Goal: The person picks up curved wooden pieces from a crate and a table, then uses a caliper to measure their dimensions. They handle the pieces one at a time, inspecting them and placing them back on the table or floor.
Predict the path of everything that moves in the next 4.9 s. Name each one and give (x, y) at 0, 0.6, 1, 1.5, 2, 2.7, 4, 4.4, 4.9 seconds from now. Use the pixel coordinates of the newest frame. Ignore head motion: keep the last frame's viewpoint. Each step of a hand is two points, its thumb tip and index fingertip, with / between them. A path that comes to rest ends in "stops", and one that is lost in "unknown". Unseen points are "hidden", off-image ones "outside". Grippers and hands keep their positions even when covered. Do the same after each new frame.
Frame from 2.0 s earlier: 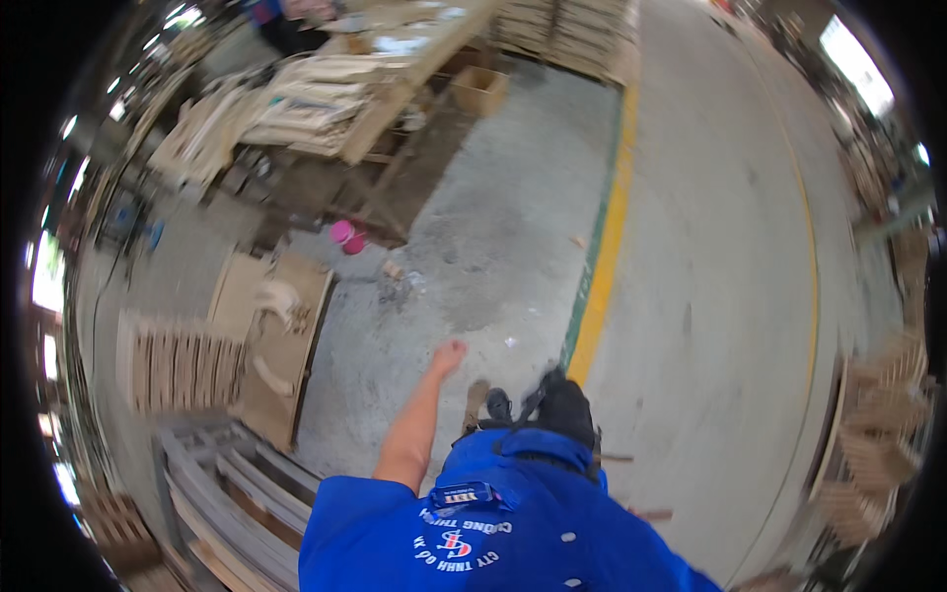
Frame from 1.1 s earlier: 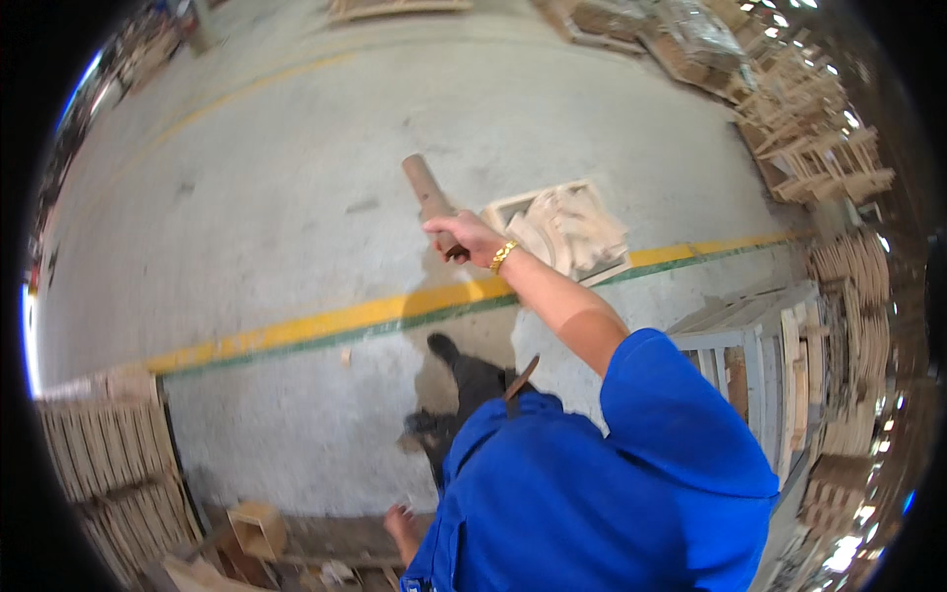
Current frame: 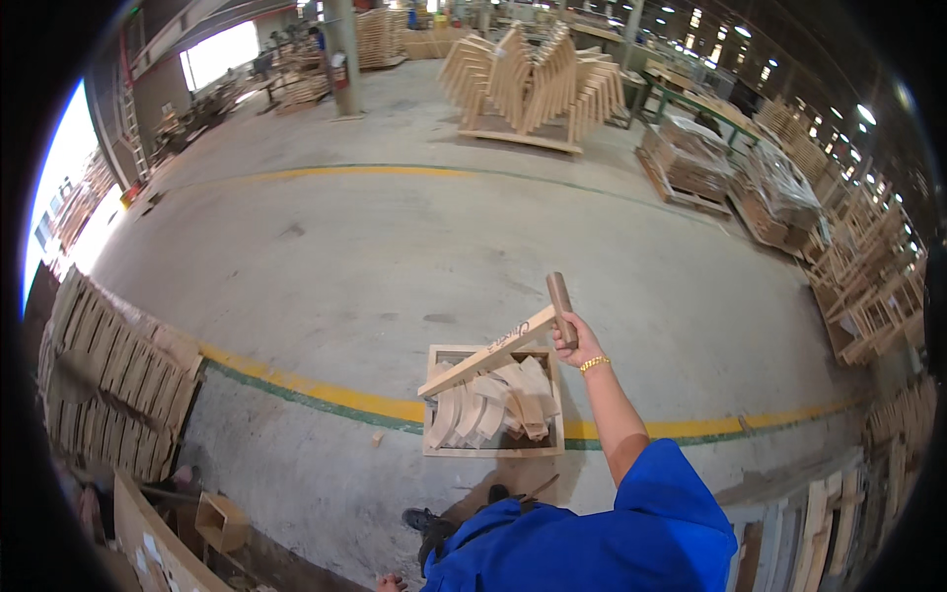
curved wooden piece: hidden hidden hidden hidden hidden hidden (523, 395) (497, 379) (452, 394)
left hand: (392, 555)/(398, 558) (417, 573)/(423, 575) (431, 566)/(436, 570) (351, 483)/(353, 483) (408, 481)/(411, 478) (412, 559)/(418, 557) outside outside outside
right hand: (564, 310)/(556, 323) (354, 417)/(309, 369) (479, 458)/(469, 440) (557, 382)/(525, 382) (808, 515)/(812, 548) outside (536, 434)/(540, 434) (500, 421)/(523, 402) (465, 413)/(469, 417)

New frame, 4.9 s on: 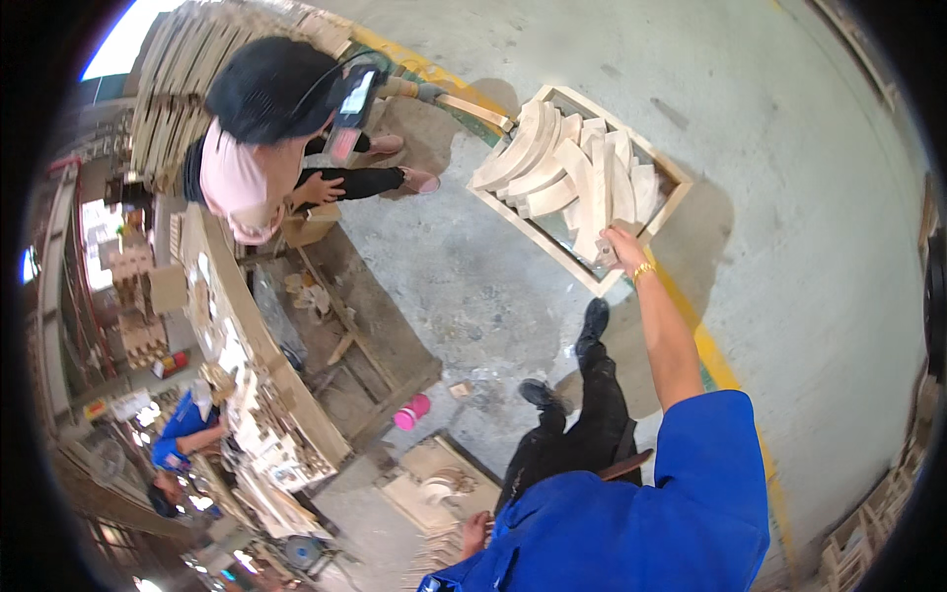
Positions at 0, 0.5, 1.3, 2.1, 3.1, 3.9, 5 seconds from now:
curved wooden piece: (599, 200) (430, 410) (307, 490) (192, 359) (218, 328) (195, 347) (195, 347)
plastic bag of dowels: hidden hidden hidden (220, 406) (220, 406) (220, 406) (237, 481)
left hand: (489, 508)/(490, 506) (436, 450)/(397, 421) (302, 497)/(279, 478) (332, 421)/(331, 412) (355, 428)/(362, 426) (389, 462)/(396, 458) (323, 514)/(327, 504)
right hand: (600, 230)/(602, 232) (525, 459)/(501, 416) (359, 439)/(371, 418) (204, 312)/(186, 318) (250, 297)/(256, 307) (242, 320)/(252, 318) (222, 494)/(227, 493)

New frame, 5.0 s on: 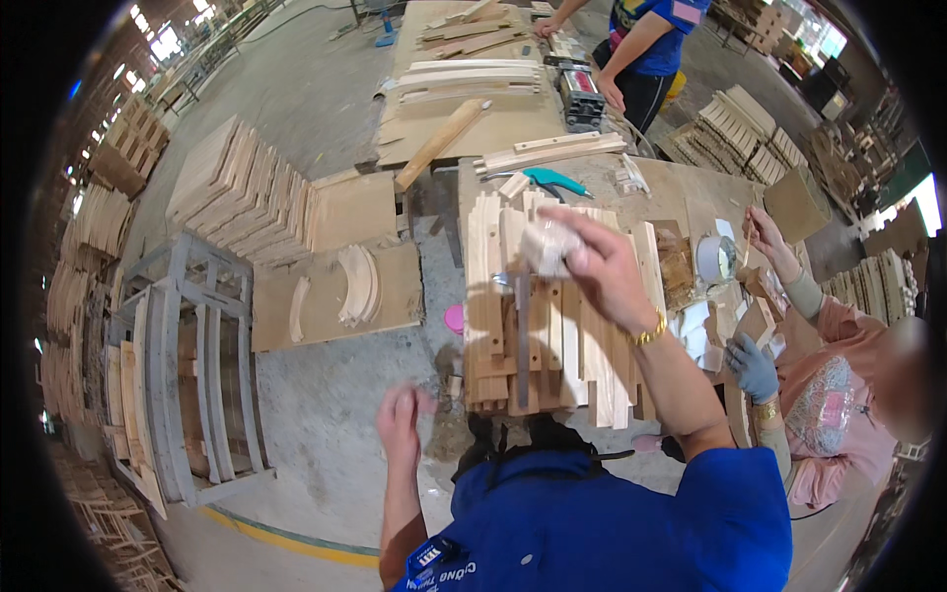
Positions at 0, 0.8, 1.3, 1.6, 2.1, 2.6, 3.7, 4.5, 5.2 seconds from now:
plastic bag of dowels: (547, 246) (469, 333) (468, 333) (475, 357) (443, 390) (476, 418) (469, 474) (466, 381) (479, 364)
left hand: (406, 394)/(417, 387) (447, 375)/(430, 326) (444, 377)/(430, 329) (454, 399)/(431, 348) (397, 407)/(437, 367) (412, 442)/(469, 400) (424, 497)/(480, 459) (434, 383)/(468, 360) (474, 367)/(491, 335)
right hand: (562, 251)/(545, 212) (456, 374)/(457, 326) (457, 372)/(458, 326) (457, 390)/(465, 342) (453, 414)/(450, 387) (473, 428)/(478, 416) (476, 506)/(487, 493) (513, 363)/(503, 371) (602, 379)/(584, 379)

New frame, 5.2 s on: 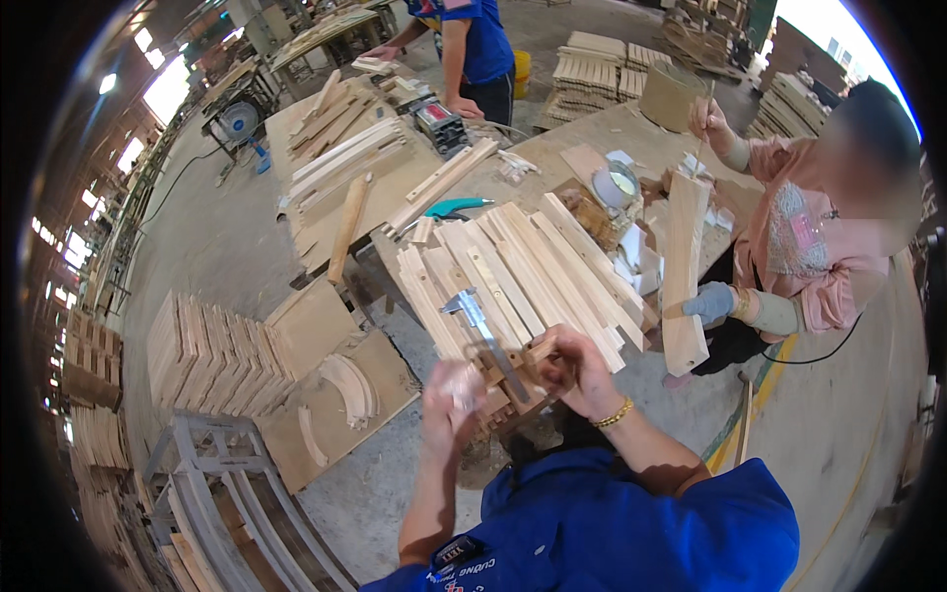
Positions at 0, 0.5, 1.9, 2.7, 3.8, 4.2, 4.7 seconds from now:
curved wooden piece: (684, 274) (684, 274) (670, 422) (264, 574) (272, 523) (238, 496) (262, 491)
plastic bag of dowels: (462, 388) (495, 167) (502, 152) stops
short wooden dowel: hidden (658, 384) (727, 361) hidden (150, 500) (141, 468) (200, 462)
short wooden dowel: hidden hidden hidden (542, 388) (364, 475) (319, 473) (326, 487)
left hand: (451, 390)/(455, 359) (510, 169)/(490, 149) (654, 396)/(638, 316) (221, 536)/(158, 484) (274, 527)/(271, 502) (246, 504)/(251, 480) (258, 495)/(266, 480)
right hand: (563, 339)/(548, 348) (661, 366)/(640, 365) (749, 360)/(760, 346) (540, 357)/(518, 337) (377, 476)/(368, 466) (324, 474)/(322, 462) (336, 265)/(371, 233)

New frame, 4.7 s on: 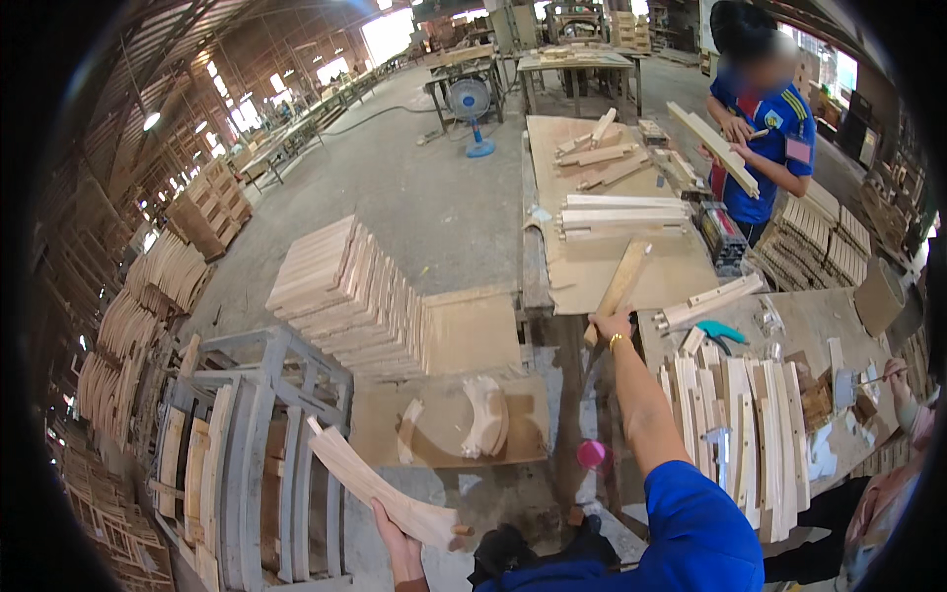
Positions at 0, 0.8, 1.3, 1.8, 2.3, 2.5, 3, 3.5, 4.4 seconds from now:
curved wooden piece: (379, 496) (484, 379) (517, 406) (502, 384) (516, 388) (531, 395) (541, 403) (536, 398) (449, 331)
short wooden dowel: (315, 425) (442, 320) (448, 342) (423, 289) (535, 301) (573, 322) (574, 328) (576, 316) hidden
short wooden dowel: (463, 530) (531, 404) (583, 427) (606, 421) hidden hidden hidden hidden hidden
long wooden striking stick: (618, 290) (587, 419) (672, 488) (743, 459) (710, 453) hidden (760, 542) (627, 418) (595, 255)
left hand: (373, 499)/(388, 485) (466, 367)/(491, 361) (491, 396)/(518, 374) (483, 375)/(501, 368) (494, 346)/(501, 354) (517, 356)/(524, 360) (519, 355)/(530, 362) (526, 362)/(527, 373) (435, 331)/(456, 323)
right hand: (590, 316)/(633, 304) (556, 485)/(589, 450) (645, 520)/(648, 510) (676, 523)/(711, 476) (666, 493)/(684, 466) unknown

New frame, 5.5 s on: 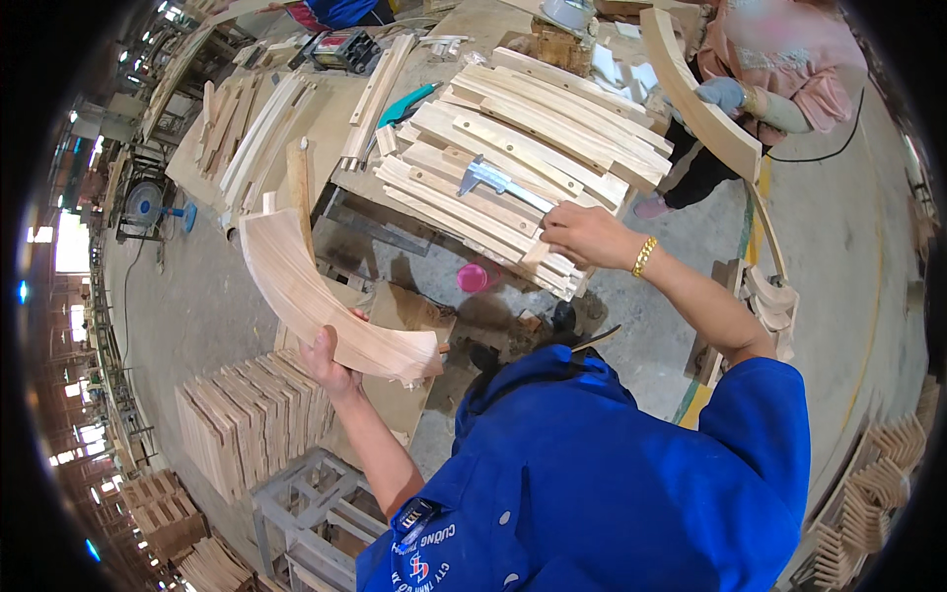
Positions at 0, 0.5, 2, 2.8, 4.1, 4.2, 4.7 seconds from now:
curved wooden piece: (318, 314) (340, 297) (263, 322) (251, 339) (292, 370) stops
short wooden dowel: (271, 203) (368, 182) (150, 266) (136, 311) (199, 324) (199, 322) (212, 322)
short wooden dowel: (442, 349) (412, 396) (375, 304) (366, 293) (390, 336) stops
small slotted wooden block: (536, 253) (502, 220) (435, 224) (364, 312) (556, 240) stops
left hand: (320, 330)/(322, 300) (335, 320)/(306, 270) (226, 335)/(237, 294) (221, 358)/(224, 314) (275, 374)/(254, 367) (276, 373)/(255, 366) (284, 373)/(268, 366)
right hand: (555, 246)/(554, 237) (516, 229)/(509, 221) (444, 225)/(431, 218) (377, 311)/(368, 304) (564, 242)/(564, 242) stops

